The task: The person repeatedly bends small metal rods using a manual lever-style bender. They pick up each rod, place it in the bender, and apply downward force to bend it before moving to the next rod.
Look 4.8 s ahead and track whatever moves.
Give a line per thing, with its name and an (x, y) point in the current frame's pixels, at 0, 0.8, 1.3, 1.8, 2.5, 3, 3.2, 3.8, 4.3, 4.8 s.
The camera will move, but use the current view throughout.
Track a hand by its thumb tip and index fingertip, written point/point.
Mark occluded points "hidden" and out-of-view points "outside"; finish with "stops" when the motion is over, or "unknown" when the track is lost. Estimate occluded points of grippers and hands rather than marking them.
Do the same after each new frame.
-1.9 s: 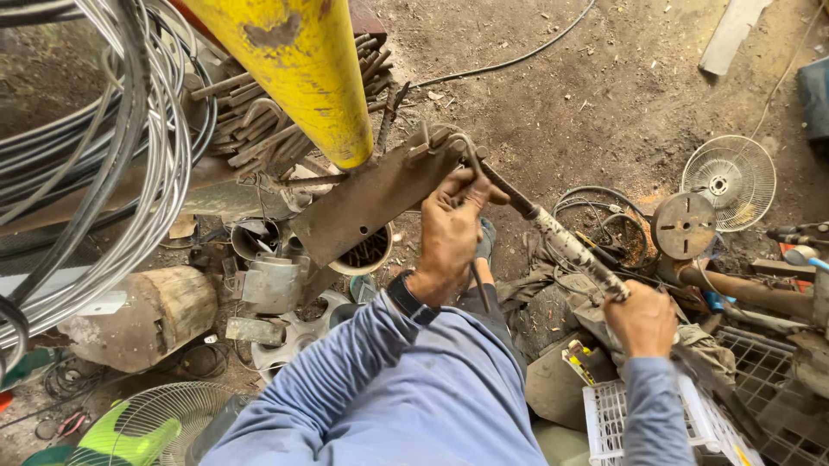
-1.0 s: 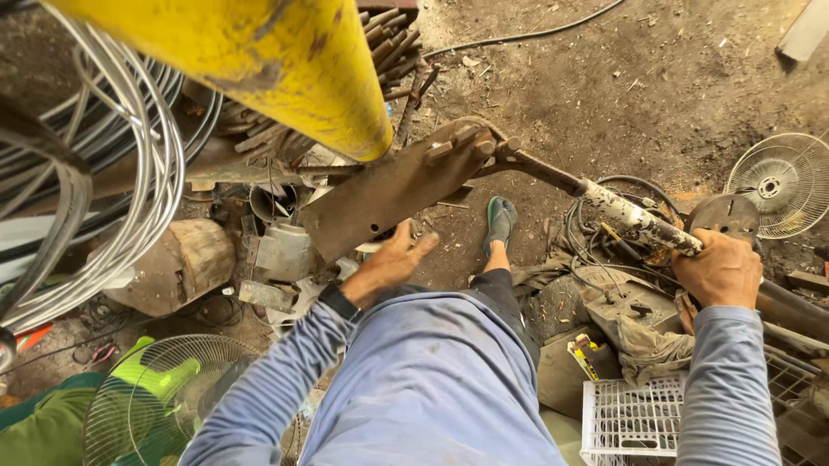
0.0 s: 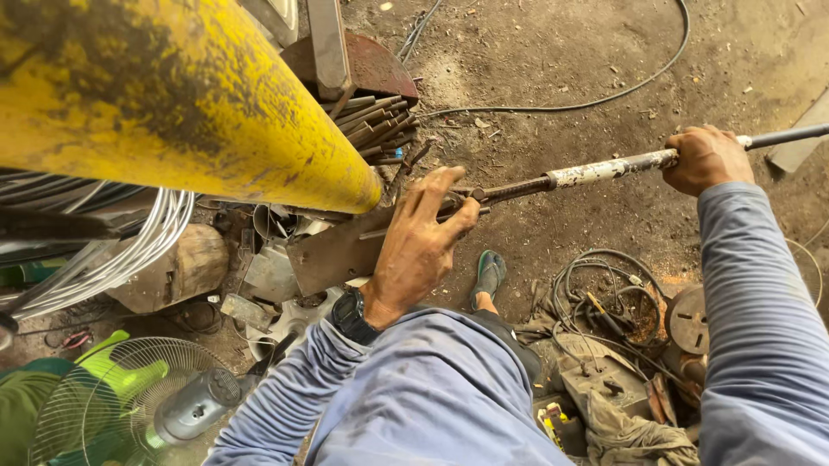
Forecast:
long bender lever with chipped white paint: (606, 170) (606, 153) (604, 152) (604, 152) (638, 201) (484, 338) (491, 337) (597, 279) (598, 223) (598, 191)
small metal rod: (427, 223) (460, 210) (453, 210) (453, 211) hidden hidden hidden hidden (442, 185) hidden
left hand: (450, 229)/(474, 205) (436, 228)/(448, 193) (426, 225)/(441, 193) (428, 223)/(438, 195) (413, 197)/(430, 179) (401, 189)/(411, 173) (379, 230)/(392, 202) (425, 221)/(441, 190) (412, 194)/(439, 142) (483, 195)/(501, 156)
right hand: (670, 163)/(674, 166) (673, 138)/(673, 145) (671, 137)/(669, 142) (670, 136)/(662, 136) (694, 243)/(696, 247) (475, 417)/(482, 430) (489, 409)/(500, 421) (638, 307)/(646, 304) (659, 235)/(665, 243) (662, 183)/(668, 195)

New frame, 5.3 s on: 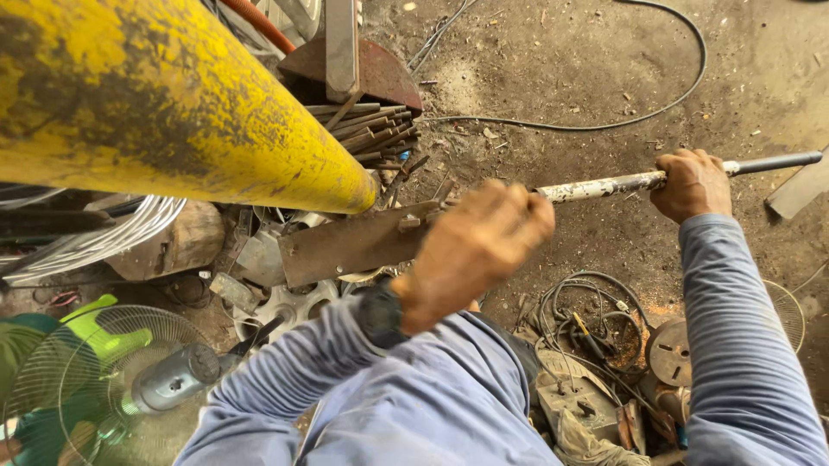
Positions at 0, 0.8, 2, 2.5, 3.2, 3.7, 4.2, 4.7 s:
long bender lever with chipped white paint: (598, 188) (601, 183) (623, 217) (561, 319) (482, 345) (535, 350) (491, 360) (554, 350)
small metal rod: hidden (444, 216) hidden (414, 192) (417, 251) (442, 238) hidden hidden
left hand: (512, 227)/(536, 199) (540, 221)/(547, 203) (411, 230)/(419, 202) (408, 202)/(410, 176) (385, 269)/(393, 257) (445, 277)/(454, 282) (453, 432)/(452, 409) (431, 406)/(430, 399)
right hand: (658, 185)/(663, 181) (666, 182)/(669, 177) (688, 240)/(682, 247) (572, 389)/(587, 397) (470, 417)/(478, 424) (548, 408)/(545, 421) (479, 457)/(479, 460) (570, 406)/(582, 418)

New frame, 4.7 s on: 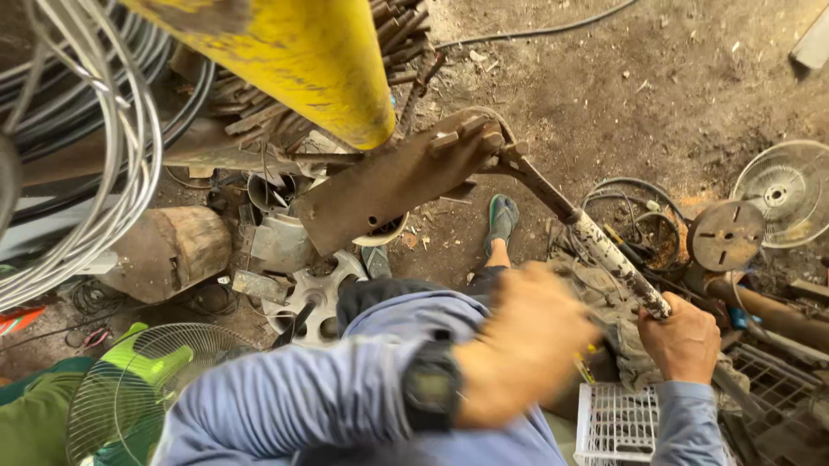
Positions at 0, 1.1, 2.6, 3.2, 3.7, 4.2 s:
long bender lever with chipped white paint: (611, 259) (630, 206) (633, 185) (627, 184) (634, 117) (613, 70)
left hand: (510, 343)/(506, 337) (443, 88)/(444, 48) (307, 100)/(308, 69) (254, 109)/(225, 89) (436, 207)/(464, 159) (451, 184)/(480, 141)
right hand: (644, 309)/(658, 317) (681, 224)/(696, 231) (691, 201)/(706, 212) (689, 203)/(706, 212) (706, 116)/(710, 117) (687, 45)/(688, 50)

